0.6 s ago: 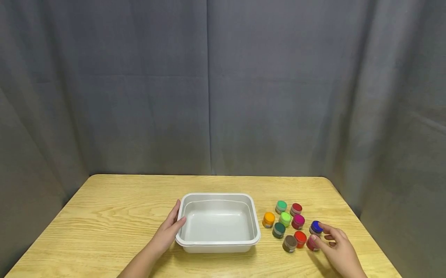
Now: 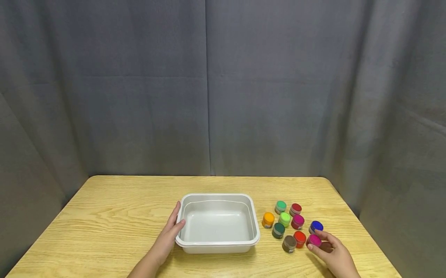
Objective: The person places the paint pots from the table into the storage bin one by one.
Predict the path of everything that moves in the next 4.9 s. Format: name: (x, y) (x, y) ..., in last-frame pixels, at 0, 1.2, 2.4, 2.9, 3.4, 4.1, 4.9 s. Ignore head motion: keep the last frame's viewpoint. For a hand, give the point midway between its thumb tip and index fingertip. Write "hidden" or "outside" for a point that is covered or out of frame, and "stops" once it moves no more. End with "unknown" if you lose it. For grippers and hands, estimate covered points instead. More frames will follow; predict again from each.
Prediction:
magenta paint pot: (314, 242) (288, 207) (213, 201) (199, 205) (195, 212) (196, 216) (195, 217)
right hand: (306, 231) (282, 199) (211, 195) (197, 202) (194, 208) (195, 212) (208, 201)

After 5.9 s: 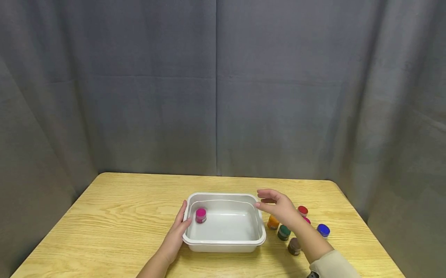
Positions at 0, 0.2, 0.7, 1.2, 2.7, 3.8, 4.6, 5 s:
blue paint pot: (323, 231) (323, 231) (323, 231) (323, 231) (322, 229) (305, 210) (278, 198) (260, 198)
right hand: (255, 194) (267, 194) (296, 199) (312, 209) (315, 218) (299, 201) (273, 191) (256, 190)

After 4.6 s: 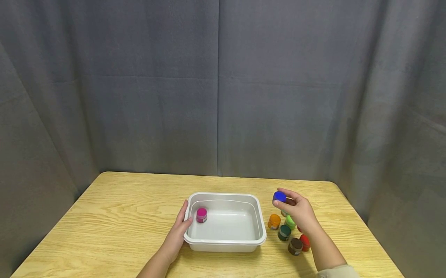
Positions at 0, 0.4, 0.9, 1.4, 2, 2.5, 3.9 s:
blue paint pot: (279, 198) (261, 198) (241, 199) (226, 200) (216, 206) (214, 211) (212, 214)
right hand: (274, 191) (256, 191) (237, 193) (223, 194) (214, 201) (212, 206) (215, 205)

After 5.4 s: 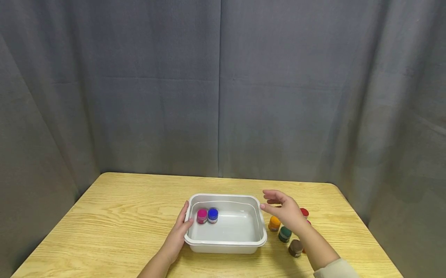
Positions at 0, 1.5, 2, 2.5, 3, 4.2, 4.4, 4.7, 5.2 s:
bright red paint pot: (306, 244) (306, 244) (306, 243) (308, 241) (307, 227) (257, 204) (250, 203) (239, 203) (230, 203)
right hand: (260, 195) (301, 229) (299, 234) (301, 233) (301, 220) (254, 197) (247, 197) (237, 197) (227, 198)

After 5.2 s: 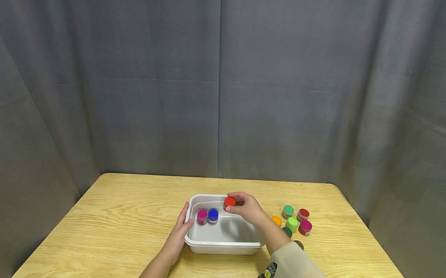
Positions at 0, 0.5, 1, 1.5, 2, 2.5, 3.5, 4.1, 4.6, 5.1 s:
bright red paint pot: (229, 204) (226, 207) (223, 215) stops
right hand: (227, 199) (223, 203) (222, 212) (222, 213) (224, 210) (227, 206) (254, 200) (277, 209) (289, 221) (292, 230)

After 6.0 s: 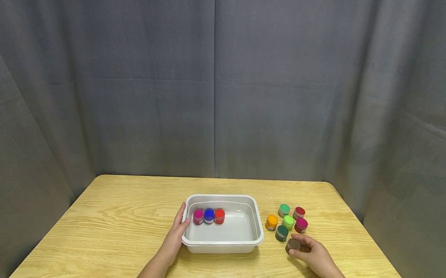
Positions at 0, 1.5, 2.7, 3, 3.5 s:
brown paint pot: (293, 246) (274, 219) (234, 204) (231, 206) (229, 211)
right hand: (286, 237) (270, 210) (231, 198) (229, 201) (227, 206)

